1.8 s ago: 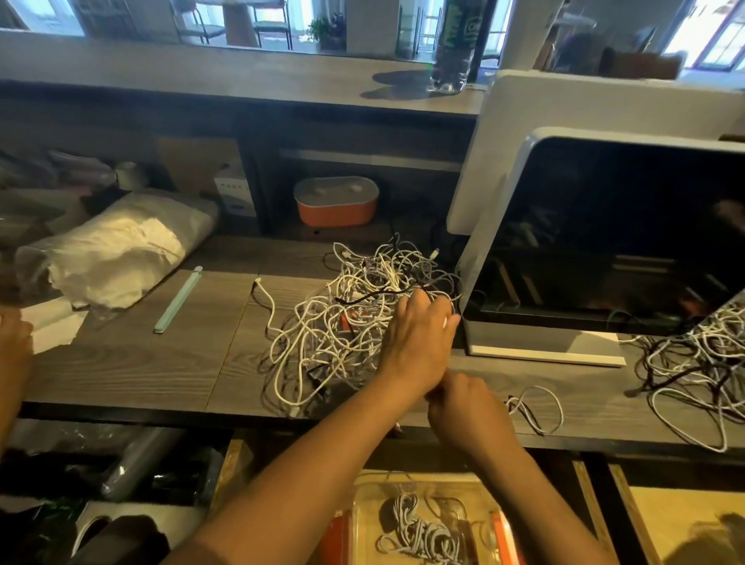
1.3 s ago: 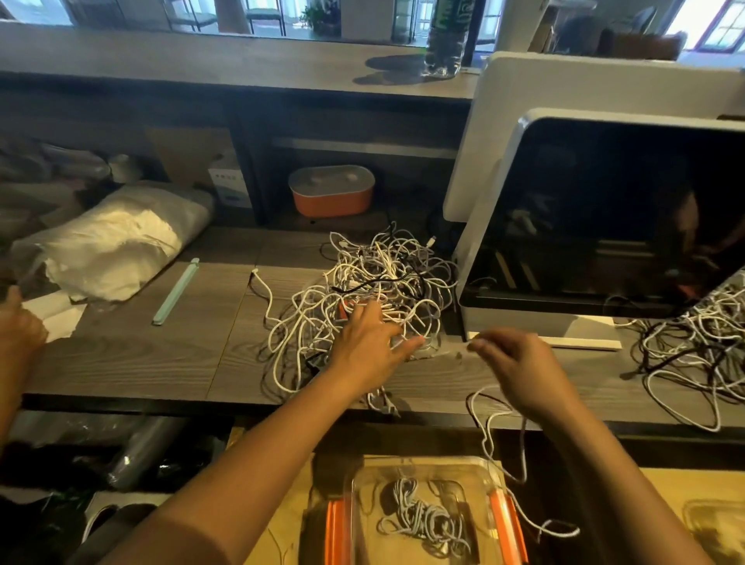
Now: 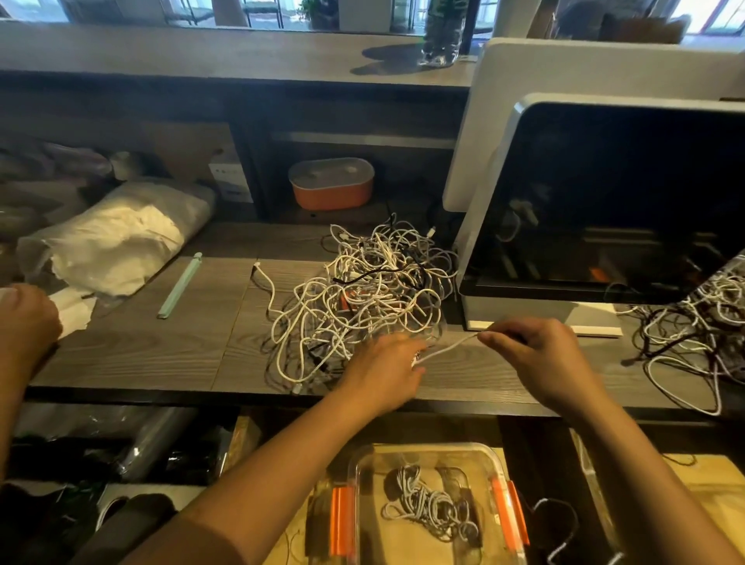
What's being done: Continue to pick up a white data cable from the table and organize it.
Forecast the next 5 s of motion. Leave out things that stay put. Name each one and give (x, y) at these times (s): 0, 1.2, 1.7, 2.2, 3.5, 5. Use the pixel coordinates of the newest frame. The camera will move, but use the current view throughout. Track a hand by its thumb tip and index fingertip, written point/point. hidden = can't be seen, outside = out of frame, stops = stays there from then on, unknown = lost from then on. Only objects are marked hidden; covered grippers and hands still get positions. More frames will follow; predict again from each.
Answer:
white data cable: (448, 347) (448, 356) (439, 319) (438, 355) (440, 337) (440, 329)
left hand: (428, 365)/(431, 336) (452, 343)/(425, 319) (456, 311)/(459, 282) (437, 311)/(412, 296) (459, 343)/(428, 317) (426, 347)/(443, 323)
right hand: (479, 330)/(471, 335) (449, 354)/(445, 369) (446, 344)/(438, 370) (451, 364)/(448, 368) (460, 331)/(463, 336) (491, 319)/(486, 332)

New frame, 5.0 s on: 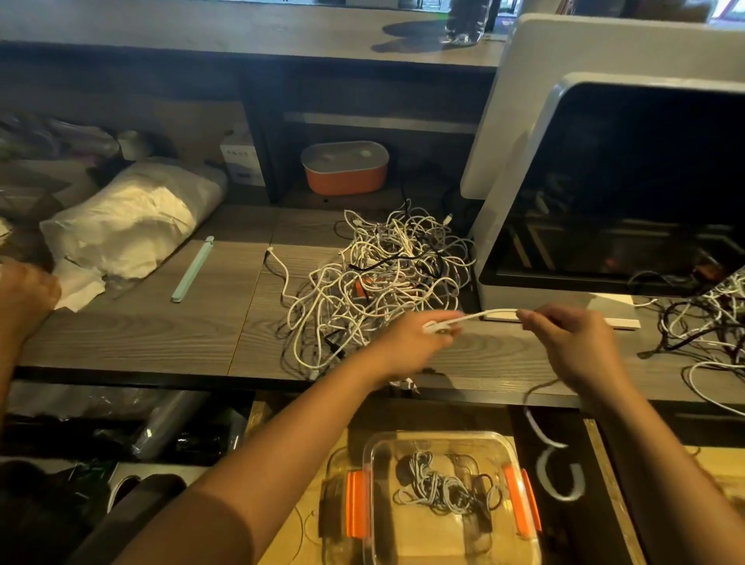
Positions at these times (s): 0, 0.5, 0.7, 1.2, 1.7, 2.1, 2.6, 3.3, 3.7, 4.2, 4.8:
white data cable: (463, 318) (455, 347) (464, 341) (470, 323) (471, 344) (452, 334) (470, 373) (434, 321) (459, 363) (447, 352) (431, 340)
left hand: (449, 335)/(465, 312) (473, 286)/(478, 299) (472, 294)/(480, 318) (454, 290)/(459, 316) (441, 296)/(458, 337) (428, 288)/(433, 333) (459, 321)/(467, 362) (400, 281)/(418, 325) (448, 313)/(450, 345) (421, 307)/(432, 336) (411, 302)/(423, 341)
right hand: (516, 309)/(511, 322) (439, 356)/(432, 354) (449, 351)/(450, 322) (461, 318)/(450, 318) (486, 324)/(469, 336) (434, 376)/(430, 375) (466, 336)/(462, 344) (415, 358)/(405, 372) (452, 349)/(459, 340) (448, 343)/(436, 354) (448, 350)/(416, 355)

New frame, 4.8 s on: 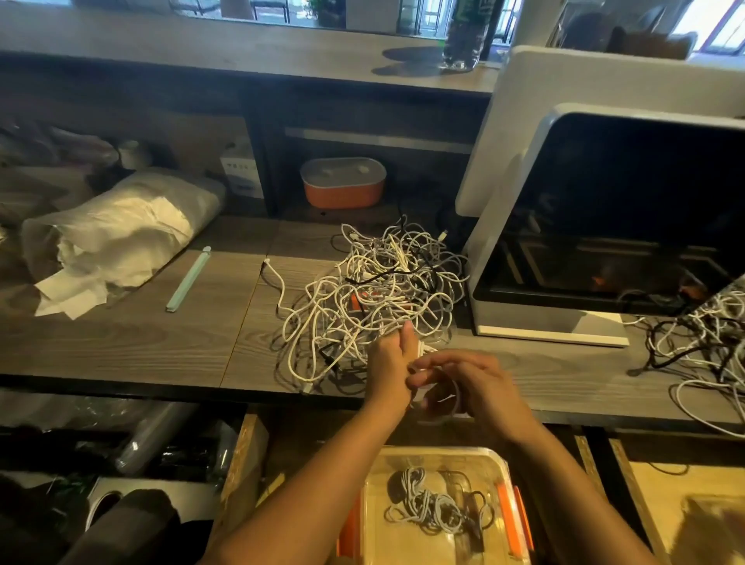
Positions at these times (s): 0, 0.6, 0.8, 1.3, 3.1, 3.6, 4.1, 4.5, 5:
white data cable: (426, 355) (457, 371) (439, 367) (413, 357) (449, 351) (450, 352) (436, 365) (438, 362) (450, 350)
left hand: (407, 316)/(418, 356) (445, 327)/(471, 354) (429, 337)/(463, 361) (424, 353)/(446, 359) (407, 303)/(429, 325) (426, 308)/(453, 353) (152, 322)/(148, 325) (436, 307)/(452, 338) (433, 318)/(458, 339)
right hand: (443, 365)/(411, 370) (459, 326)/(460, 341) (453, 333)/(446, 347) (430, 374)/(421, 370) (447, 367)/(453, 346) (450, 368)/(448, 351) (437, 377)/(429, 365) (437, 371)/(443, 359) (460, 366)/(455, 353)

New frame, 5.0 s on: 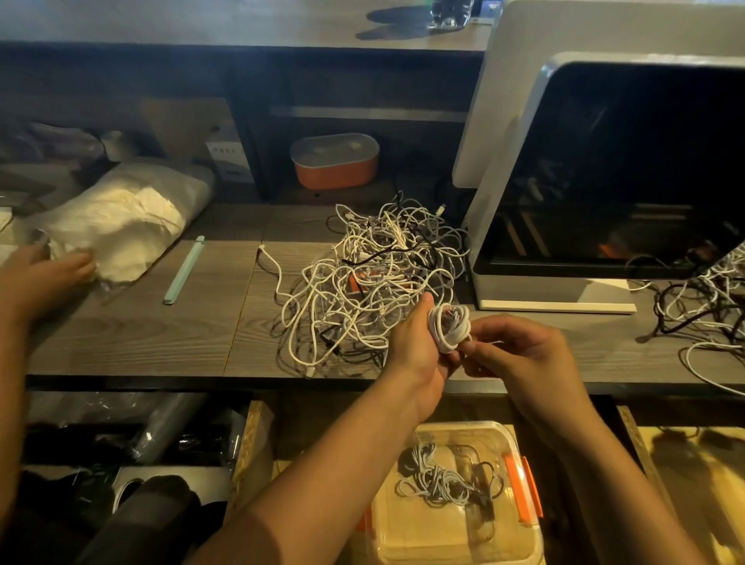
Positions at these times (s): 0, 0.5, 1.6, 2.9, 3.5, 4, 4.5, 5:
white data cable: (449, 326) (445, 327) (442, 337) (431, 325) (447, 343) (432, 340) (448, 349) (456, 340)
left hand: (431, 295)/(457, 315) (425, 294)/(450, 311) (417, 300)/(432, 343) (401, 300)/(422, 314) (120, 301)/(124, 305) (404, 307)/(427, 331) (456, 312)/(464, 322) (456, 315)/(460, 319)
right hand: (460, 342)/(454, 329) (464, 342)/(453, 333) (441, 361)/(433, 350) (458, 335)/(446, 309) (436, 365)/(424, 320) (429, 362)/(421, 356) (437, 362)/(433, 346) (450, 350)/(460, 347)

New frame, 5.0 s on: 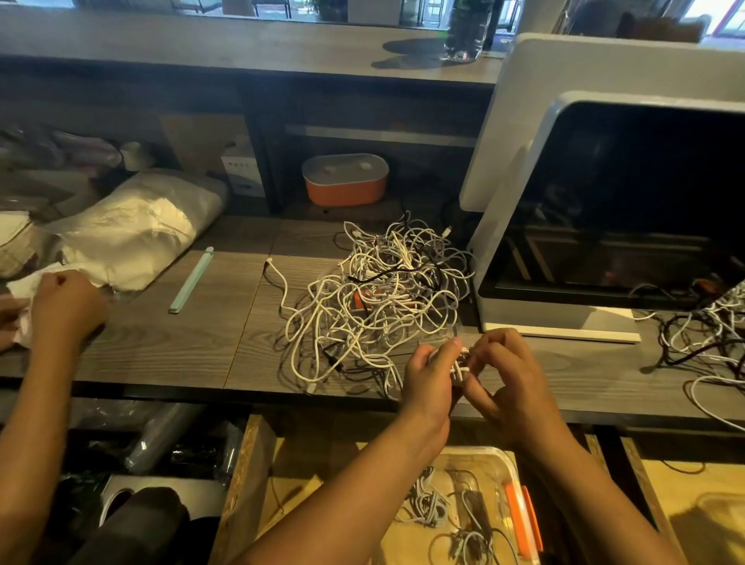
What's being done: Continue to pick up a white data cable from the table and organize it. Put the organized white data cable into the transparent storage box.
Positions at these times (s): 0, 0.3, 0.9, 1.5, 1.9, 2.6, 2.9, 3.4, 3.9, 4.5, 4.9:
white data cable: (459, 365) (458, 353) (444, 356) (460, 365) (440, 467) (427, 486) stops
white data cable: hidden hidden hidden hidden (400, 382) (400, 382) (404, 399) (459, 350) (436, 369) (460, 331) (470, 327)
left hand: (460, 339)/(463, 343) (451, 331)/(451, 340) (426, 328)/(427, 341) (438, 321)/(450, 342) (431, 433)/(431, 449) (389, 406)/(398, 384) (390, 408)/(404, 377) (424, 390)/(408, 362) (418, 340)/(426, 309) (421, 356)/(415, 306) (445, 349)/(439, 318)
right hand: (453, 374)/(463, 372) (468, 350)/(467, 347) (454, 367)/(451, 363) (464, 364)/(458, 351) (460, 468)/(460, 480) (428, 413)/(423, 379) (417, 397)/(407, 386) (506, 352)/(503, 340) (425, 389)/(440, 395) (482, 334)/(473, 346) (478, 330)/(460, 333)

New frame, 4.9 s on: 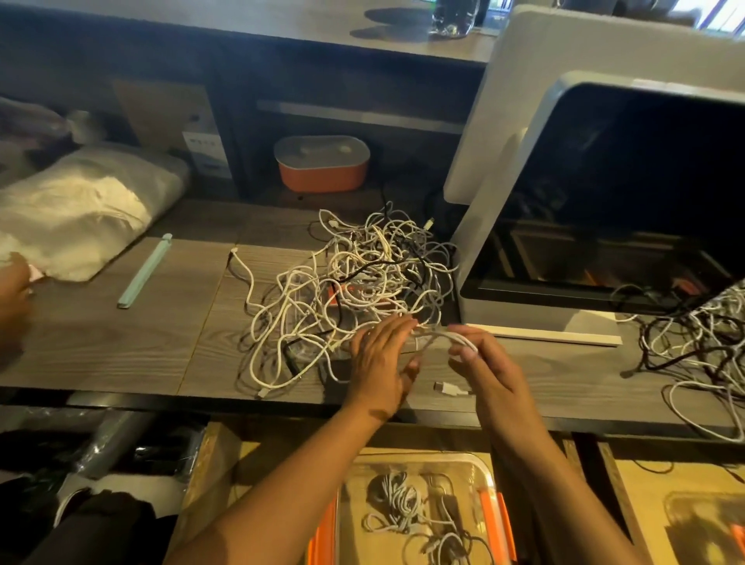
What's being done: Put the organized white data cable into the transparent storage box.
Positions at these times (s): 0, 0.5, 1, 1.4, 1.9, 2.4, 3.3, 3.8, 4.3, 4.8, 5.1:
white data cable: (448, 337) (447, 369) (431, 389) (410, 367) (421, 355) (426, 356) (428, 348) (429, 343) (432, 318) (441, 333) (447, 345)
left hand: (421, 354)/(416, 320) (399, 330)/(407, 307) (396, 343)/(400, 321) (382, 348)/(394, 316) (390, 320)/(397, 302) (397, 346)/(412, 300) (426, 316)/(418, 287) (419, 319)/(402, 273) (418, 332)/(408, 318) (382, 322)/(389, 298) (429, 351)/(409, 363)
right hand: (456, 339)/(437, 342) (480, 336)/(477, 350) (440, 357)/(433, 334) (399, 350)/(392, 354) (418, 312)/(416, 320) (421, 334)/(415, 354) (422, 298)/(408, 317) (433, 314)/(445, 326) (415, 296)/(382, 289) (460, 342)/(445, 344) (477, 346)/(458, 349)

